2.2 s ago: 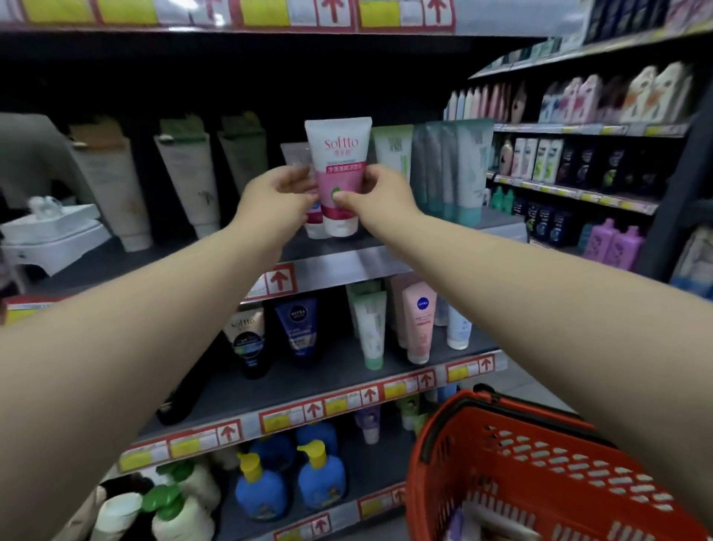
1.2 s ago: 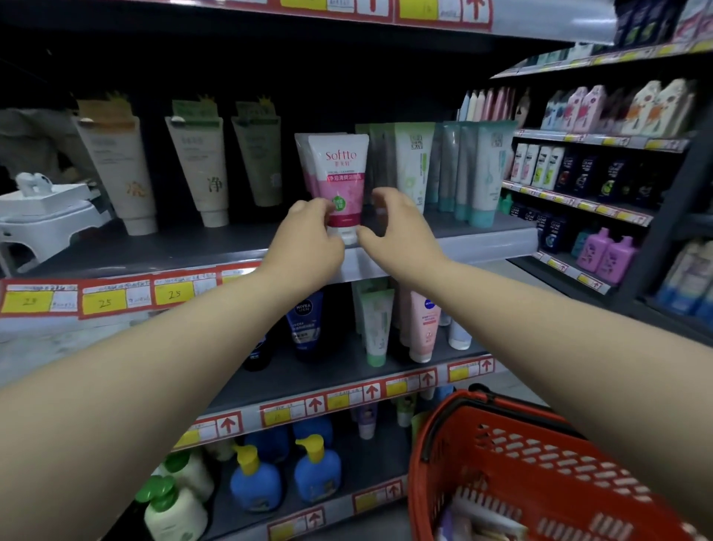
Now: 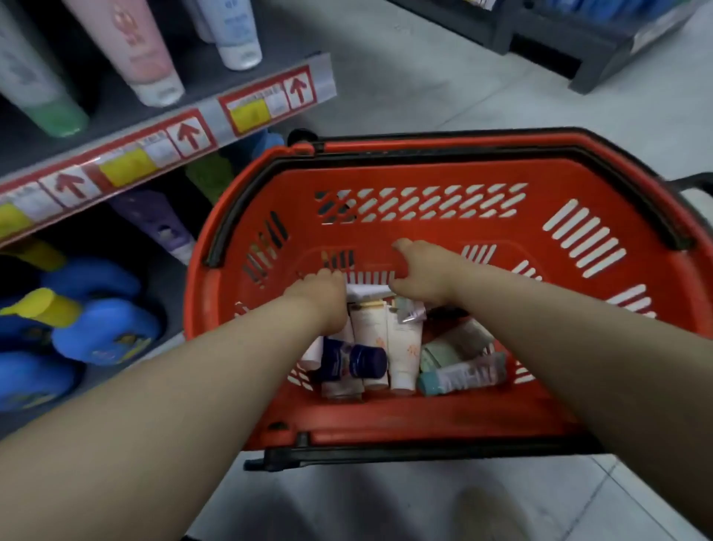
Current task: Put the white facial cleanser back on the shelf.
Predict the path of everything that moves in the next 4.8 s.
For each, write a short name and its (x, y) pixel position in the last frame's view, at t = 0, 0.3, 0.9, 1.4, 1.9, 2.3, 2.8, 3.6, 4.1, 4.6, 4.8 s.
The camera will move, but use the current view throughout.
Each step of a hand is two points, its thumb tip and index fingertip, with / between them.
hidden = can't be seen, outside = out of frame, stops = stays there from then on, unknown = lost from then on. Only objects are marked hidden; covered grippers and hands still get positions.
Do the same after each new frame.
white cleanser tube with orange tag: (404, 348) (404, 348) (404, 348) (411, 378) (422, 366) (413, 333) (359, 290) hidden hidden hidden hidden
left hand: (335, 311)/(337, 282) (354, 329)/(365, 291) (329, 340)/(340, 331) (411, 365)/(405, 370) (410, 369)/(426, 375) (393, 331)/(403, 336) (361, 283)/(368, 284) unknown
right hand: (390, 284)/(394, 245) (423, 329)/(425, 313) (403, 433)/(417, 431) (412, 378)/(410, 377) (395, 367)/(411, 368) (410, 337)/(401, 325) (373, 284)/(360, 277) unknown

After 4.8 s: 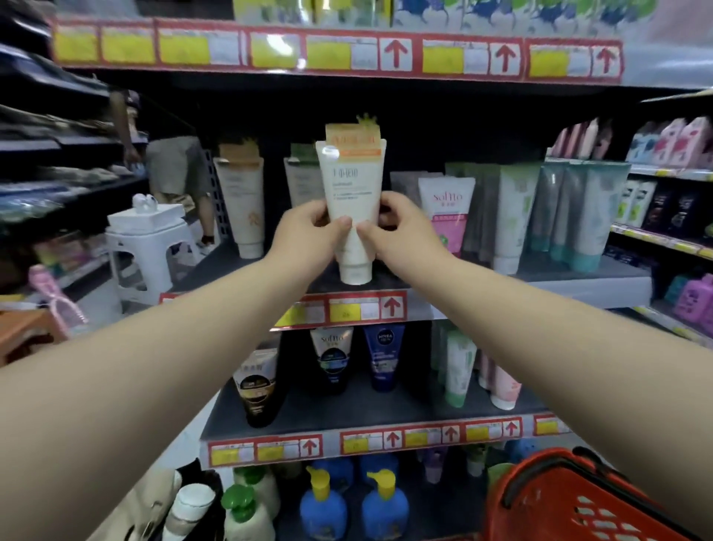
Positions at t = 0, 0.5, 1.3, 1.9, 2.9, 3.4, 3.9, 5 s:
white cleanser tube with orange tag: (353, 203) (240, 204) (236, 216) stops
white cleanser tube with orange tag: outside outside outside outside outside outside outside (567, 502)
left hand: (346, 215)/(350, 199) (235, 216)/(230, 201) (242, 257)/(239, 227) (500, 441)/(500, 404) outside/(545, 520) outside outside (547, 487)/(536, 484)
right hand: (358, 220)/(363, 195) (248, 223)/(264, 205) (276, 254)/(279, 213) (500, 458)/(499, 430) outside outside outside (541, 476)/(528, 473)

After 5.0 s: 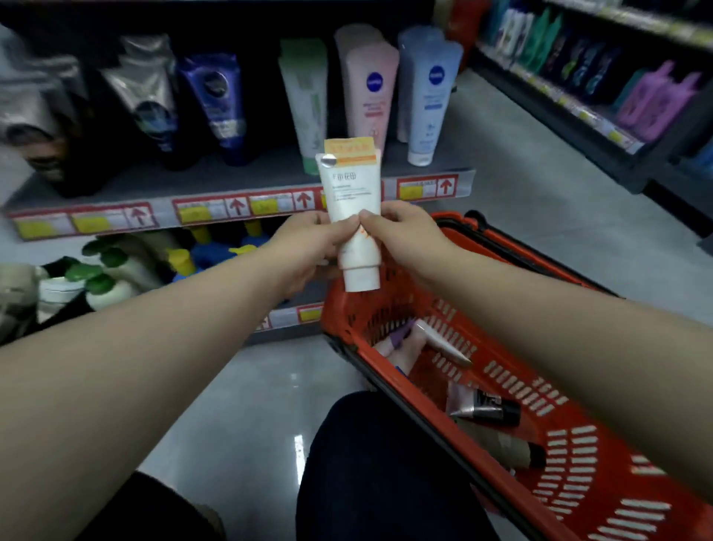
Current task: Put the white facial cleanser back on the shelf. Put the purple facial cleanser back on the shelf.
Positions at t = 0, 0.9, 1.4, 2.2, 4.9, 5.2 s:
white cleanser tube with orange tag: (354, 214) outside outside outside stops
left hand: (361, 219)/(362, 225) outside outside outside unknown
right hand: (360, 212)/(355, 215) outside outside outside unknown

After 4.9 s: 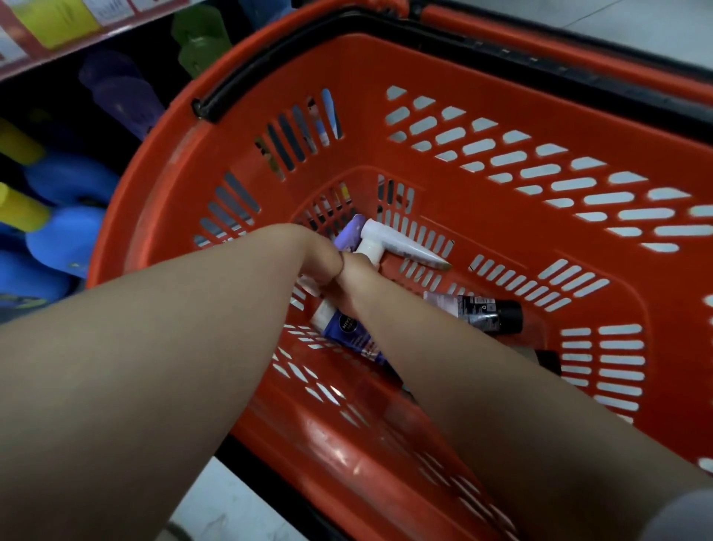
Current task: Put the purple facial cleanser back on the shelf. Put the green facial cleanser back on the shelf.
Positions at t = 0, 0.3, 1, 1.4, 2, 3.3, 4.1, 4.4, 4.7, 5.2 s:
purple cleanser tube with white cap: hidden (337, 248) (315, 163) outside hidden (182, 168) (171, 177) (158, 175) stops

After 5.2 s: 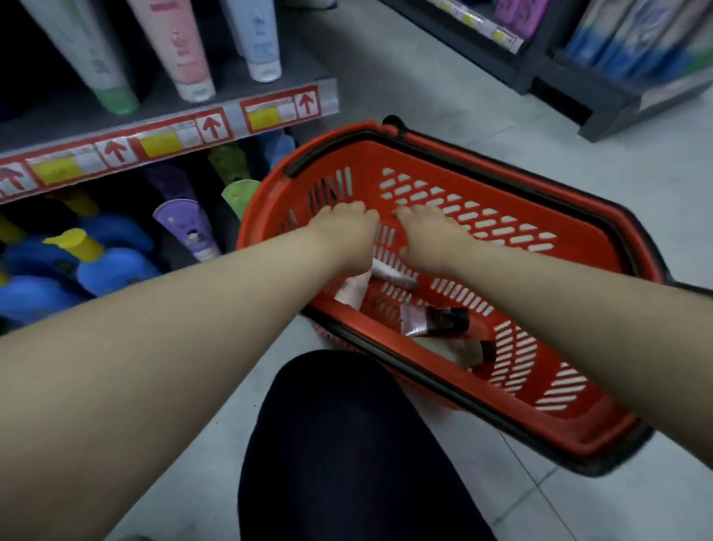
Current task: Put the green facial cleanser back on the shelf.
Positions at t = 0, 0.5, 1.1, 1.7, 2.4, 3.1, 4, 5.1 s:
green cleanser tube with black cap: (457, 351) (457, 351) (457, 351) (447, 345) (412, 300) (349, 224) hidden hidden
left hand: (370, 250)/(369, 219) (404, 295)/(412, 287) (398, 334)/(394, 326) (400, 331)/(390, 328) (397, 308)/(401, 315) (339, 224)/(349, 228) outside unknown
right hand: (399, 247)/(400, 216) (456, 340)/(453, 334) (430, 391)/(430, 370) (437, 366)/(431, 339) (408, 298)/(404, 301) (358, 205)/(348, 214) outside unknown

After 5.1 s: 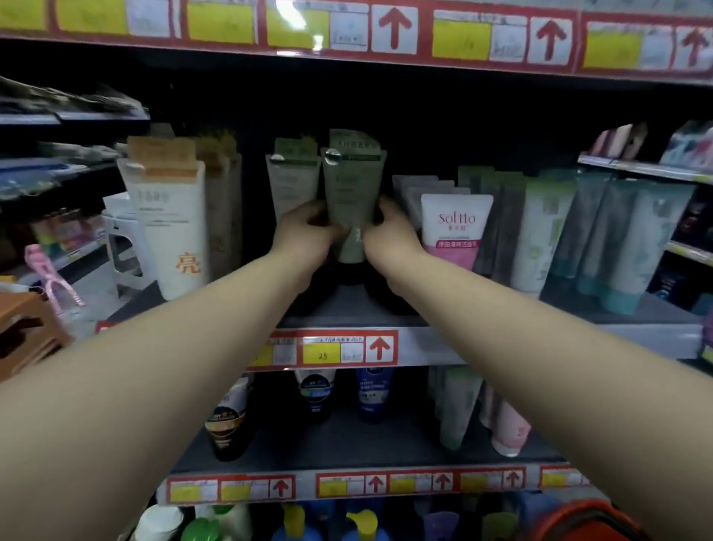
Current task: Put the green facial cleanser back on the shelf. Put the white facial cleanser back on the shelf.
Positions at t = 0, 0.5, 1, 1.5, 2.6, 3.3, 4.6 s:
green cleanser tube with black cap: (353, 201) (359, 202) (358, 216) (358, 216) hidden hidden hidden
left hand: (348, 226)/(343, 201) (358, 237)/(344, 217) (316, 271)/(342, 225) (401, 423)/(418, 355) outside outside outside
right hand: (354, 220)/(355, 201) (356, 242)/(370, 233) (367, 277)/(375, 245) (475, 434)/(461, 369) outside outside outside

